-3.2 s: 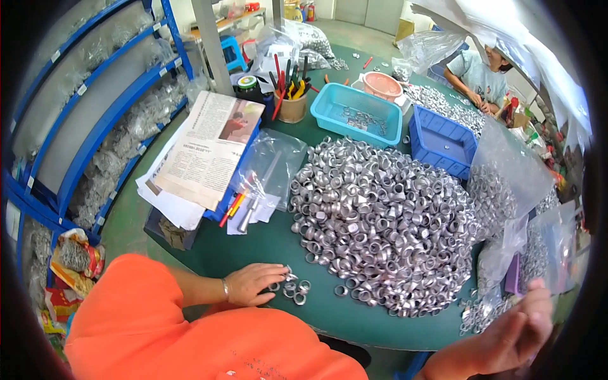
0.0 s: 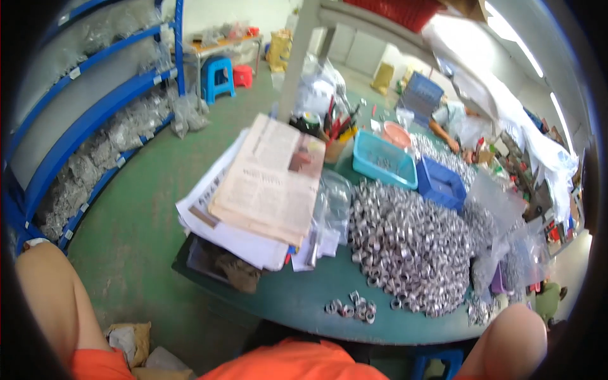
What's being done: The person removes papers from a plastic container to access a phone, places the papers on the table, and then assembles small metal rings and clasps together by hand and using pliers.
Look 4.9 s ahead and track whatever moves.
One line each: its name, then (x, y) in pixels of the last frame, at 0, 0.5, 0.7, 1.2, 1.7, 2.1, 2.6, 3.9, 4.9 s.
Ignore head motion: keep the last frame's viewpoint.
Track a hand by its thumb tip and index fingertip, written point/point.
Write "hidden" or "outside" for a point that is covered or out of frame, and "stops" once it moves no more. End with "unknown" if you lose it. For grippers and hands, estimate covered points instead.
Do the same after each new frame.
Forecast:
stack of newspaper and white papers: (261, 190) (261, 190) (261, 190) (265, 191) (263, 174) (276, 154) (284, 150) (297, 152) (298, 155)
black smartphone: hidden hidden hidden hidden (247, 211) (257, 187) (258, 183) (256, 204) (256, 204)

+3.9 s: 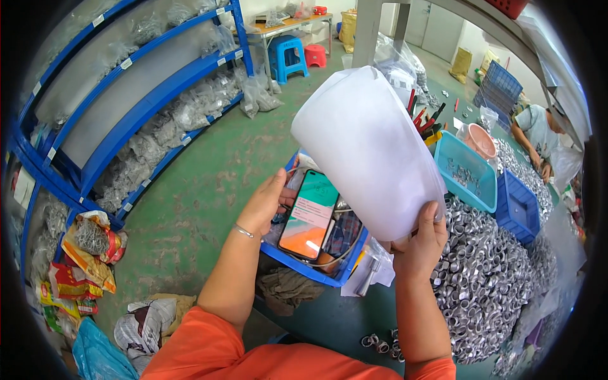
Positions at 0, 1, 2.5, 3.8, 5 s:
stack of newspaper and white papers: (369, 152) (369, 154) (328, 171) (322, 203) (322, 203)
dark-handled pliers: (432, 118) (432, 118) (432, 118) (422, 125) (420, 131)
left hand: (284, 167)/(293, 177) (286, 168)/(294, 177) (266, 178)/(261, 168) (418, 302)/(423, 294) (419, 299)/(422, 293)
right hand: (434, 203)/(417, 200) (437, 201)/(424, 193) (367, 223)/(365, 220) (427, 118)/(432, 116) (429, 123)/(432, 123)

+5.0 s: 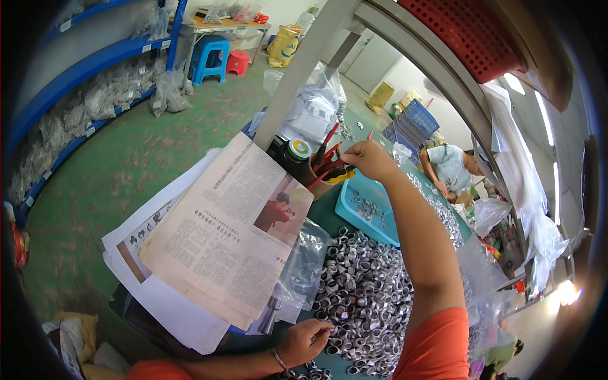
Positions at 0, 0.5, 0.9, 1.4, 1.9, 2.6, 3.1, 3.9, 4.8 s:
dark-handled pliers: (332, 165) (340, 159) (346, 156) (349, 152) (347, 153) (361, 156) (352, 166) (406, 234) outside
red-handled pliers: (322, 175) (322, 175) (322, 175) (322, 175) (332, 165) (347, 161) (342, 167) stops
left hand: (329, 332)/(332, 327) (329, 333)/(329, 326) (328, 330)/(328, 325) (328, 331)/(327, 326) (328, 330)/(327, 325) (329, 329)/(329, 323) (327, 330)/(327, 325) (314, 325)/(315, 318) (335, 372)/(333, 368)
right hand: (342, 158)/(345, 157) (353, 144)/(354, 146) (359, 139)/(361, 139) (361, 128)/(365, 131) (356, 129)/(358, 128) (398, 158)/(397, 156) (375, 173)/(375, 172) (443, 248)/(440, 244) outside

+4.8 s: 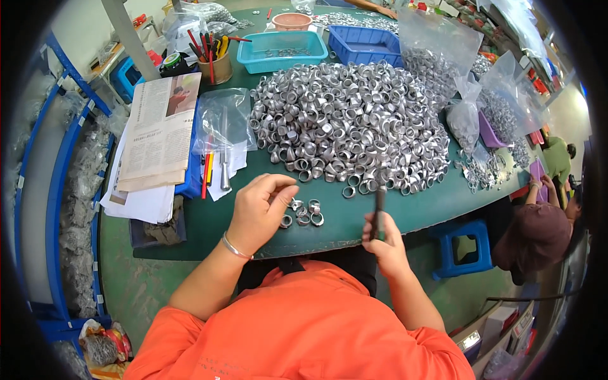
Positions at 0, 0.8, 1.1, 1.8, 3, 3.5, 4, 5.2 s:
dark-handled pliers: (380, 195) (371, 207) (378, 206) (389, 225) (387, 233) (369, 193) (349, 203) (338, 179)
left hand: (295, 193)/(294, 190) (316, 226)/(315, 210) (321, 212)/(318, 202) (333, 210)/(332, 201) (313, 214)/(318, 202) (306, 177)/(308, 174) (295, 189)/(291, 181) (304, 195)/(305, 184)
right hand: (366, 244)/(368, 215) (366, 238)/(378, 207) (370, 236)/(380, 206) (374, 221)/(375, 211) (366, 229)/(374, 216) (348, 203)/(358, 194) (337, 223)/(352, 201) (314, 203)/(323, 184)

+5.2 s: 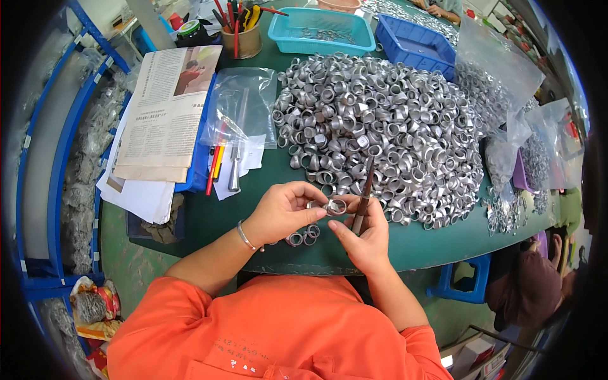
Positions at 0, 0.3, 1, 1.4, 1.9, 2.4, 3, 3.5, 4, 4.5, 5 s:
dark-handled pliers: (363, 203) (366, 209) (363, 201) (366, 195) (344, 225) (334, 223) (335, 221) (373, 216) (382, 239) (350, 228) (336, 217)
interlocked silver rings: (331, 207) (329, 216) (329, 217) (332, 208) (300, 180) (304, 188) (308, 188) (297, 179) hidden hidden hidden
left hand: (321, 214)/(325, 200) (316, 221)/(320, 211) (323, 226)/(325, 214) (324, 214)/(325, 211) (291, 186)/(302, 169) (294, 189)/(305, 171) (304, 208)/(305, 174) (292, 193)/(292, 167) (296, 212)/(297, 203) (293, 200)/(297, 193) (294, 198)/(302, 195)
right hand: (331, 224)/(345, 204) (331, 230)/(349, 212) (333, 225)/(345, 211) (333, 218)/(345, 203) (334, 236)/(347, 210) (329, 232)/(333, 205) (331, 232)/(334, 203) (352, 223)/(372, 194) (362, 242)/(376, 211) (341, 241)/(357, 210) (335, 234)/(344, 208)

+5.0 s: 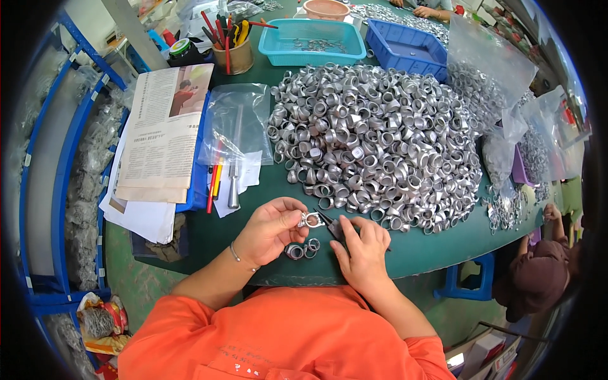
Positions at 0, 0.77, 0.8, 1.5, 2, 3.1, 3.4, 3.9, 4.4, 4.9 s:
silver pronged ring: (311, 219) (314, 231) (315, 232) (399, 241) (395, 243) stops
tangled pair of silver rings: (295, 252) (295, 252) (295, 252) (294, 241) (309, 238) (331, 255) (330, 258) (332, 256) (328, 258) (332, 266)
left hand: (294, 212)/(301, 208) (301, 222)/(308, 221) (302, 222)/(308, 221) (290, 242)/(293, 235) (303, 234)/(306, 227) (319, 265)/(325, 247) (320, 266)/(323, 250) (323, 268)/(325, 251) (326, 268)/(333, 249) (328, 273)/(335, 263)
right hand: (336, 244)/(344, 219) (330, 238)/(328, 231) (330, 237)/(327, 230) (402, 242)/(400, 233) (402, 240)/(399, 234) (332, 265)/(339, 260) (329, 268)/(337, 248) (333, 264)/(334, 246) (339, 259)/(335, 250) (345, 270)/(339, 258)

